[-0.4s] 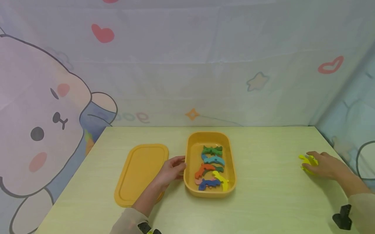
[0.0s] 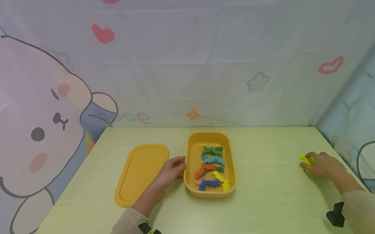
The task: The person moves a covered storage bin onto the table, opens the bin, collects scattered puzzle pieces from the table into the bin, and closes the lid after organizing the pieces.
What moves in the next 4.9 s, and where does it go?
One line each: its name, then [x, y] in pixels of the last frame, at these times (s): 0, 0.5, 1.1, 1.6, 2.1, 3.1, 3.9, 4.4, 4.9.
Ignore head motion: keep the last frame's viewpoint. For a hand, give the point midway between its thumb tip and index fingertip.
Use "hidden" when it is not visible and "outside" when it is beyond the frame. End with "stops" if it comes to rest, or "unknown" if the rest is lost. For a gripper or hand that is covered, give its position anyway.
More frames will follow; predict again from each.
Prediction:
yellow turtle-shaped puzzle piece: [312, 165] [313, 165] [313, 165] [312, 165] [306, 160] [281, 154] [262, 153] [251, 153] [237, 154]
right hand: [296, 158] [297, 158] [297, 159] [297, 159] [291, 157] [269, 151] [253, 151] [242, 151] [229, 152]

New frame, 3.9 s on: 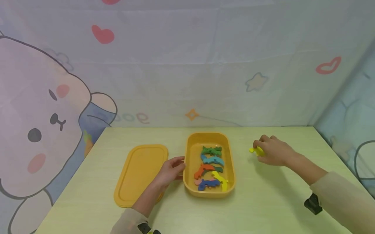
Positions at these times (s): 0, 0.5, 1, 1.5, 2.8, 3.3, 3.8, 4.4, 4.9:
yellow turtle-shaped puzzle piece: [261, 153] [250, 153] [236, 154] [221, 157] [206, 166] [207, 172] stops
left hand: [185, 158] [185, 158] [185, 158] [185, 158] [185, 158] [185, 158] [185, 158] [184, 157] [175, 155]
right hand: [252, 151] [240, 151] [228, 152] [215, 156] [200, 165] [199, 165] [197, 163] [194, 158] [190, 157]

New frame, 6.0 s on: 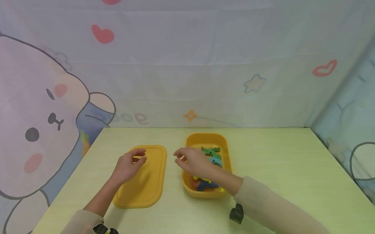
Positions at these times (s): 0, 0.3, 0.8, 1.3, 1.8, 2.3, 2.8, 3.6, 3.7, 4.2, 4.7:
orange-yellow plastic bin lid: [140, 175] [140, 175] [140, 175] [140, 175] [140, 175] [140, 176] [139, 175] [136, 167] [136, 166] [141, 160] [152, 157]
left hand: [148, 152] [139, 152] [129, 156] [122, 163] [121, 168] [123, 170] [121, 170] [116, 164] [116, 163] [122, 157] [131, 154]
right hand: [174, 156] [171, 155] [161, 156] [159, 161] [158, 167] [156, 170] [156, 169] [159, 158] [160, 157] [166, 152] [176, 149]

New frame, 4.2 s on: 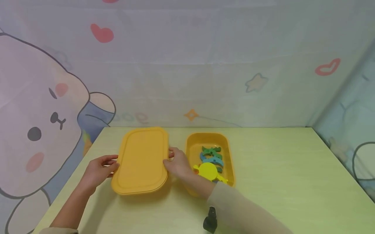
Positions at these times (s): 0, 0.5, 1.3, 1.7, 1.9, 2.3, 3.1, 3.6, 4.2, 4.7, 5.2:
orange-yellow plastic bin lid: [142, 160] [152, 156] [174, 153] [184, 152] [190, 153] [199, 154] [209, 159] [209, 162] stops
left hand: [122, 157] [132, 154] [153, 150] [162, 149] [168, 150] [175, 151] [184, 155] [184, 157] [184, 158] [185, 157] [185, 160]
right hand: [167, 152] [176, 149] [196, 147] [205, 147] [211, 147] [219, 149] [228, 154] [228, 156] [228, 157] [228, 156] [225, 160]

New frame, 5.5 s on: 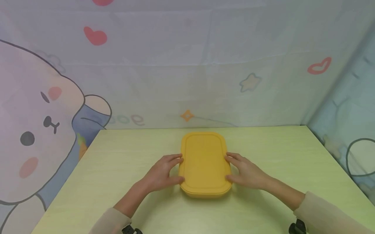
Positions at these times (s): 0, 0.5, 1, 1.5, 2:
left hand: [182, 166] [183, 167] [183, 159] [184, 147] [185, 147]
right hand: [221, 163] [221, 164] [221, 154] [219, 145] [218, 143]

